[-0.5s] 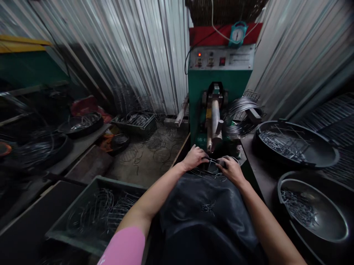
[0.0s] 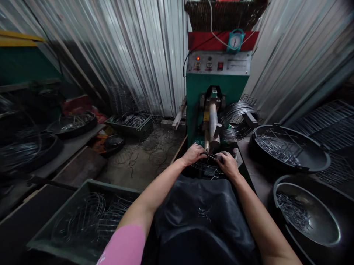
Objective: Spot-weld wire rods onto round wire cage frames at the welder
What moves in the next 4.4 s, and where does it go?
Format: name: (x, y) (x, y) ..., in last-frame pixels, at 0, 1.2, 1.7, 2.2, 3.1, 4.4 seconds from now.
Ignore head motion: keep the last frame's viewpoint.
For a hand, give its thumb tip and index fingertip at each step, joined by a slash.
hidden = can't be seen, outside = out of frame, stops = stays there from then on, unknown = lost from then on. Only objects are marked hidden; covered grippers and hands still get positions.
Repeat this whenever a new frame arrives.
round wire cage frame: (209, 163) (208, 165) (208, 165) (208, 165) (207, 165) (189, 182)
left hand: (207, 157)/(206, 155) (179, 174)/(179, 173) (178, 180)/(178, 179) (201, 178)/(194, 170) (211, 166)/(201, 159) (202, 189)/(193, 170)
right hand: (215, 158)/(214, 157) (251, 210)/(250, 208) unknown

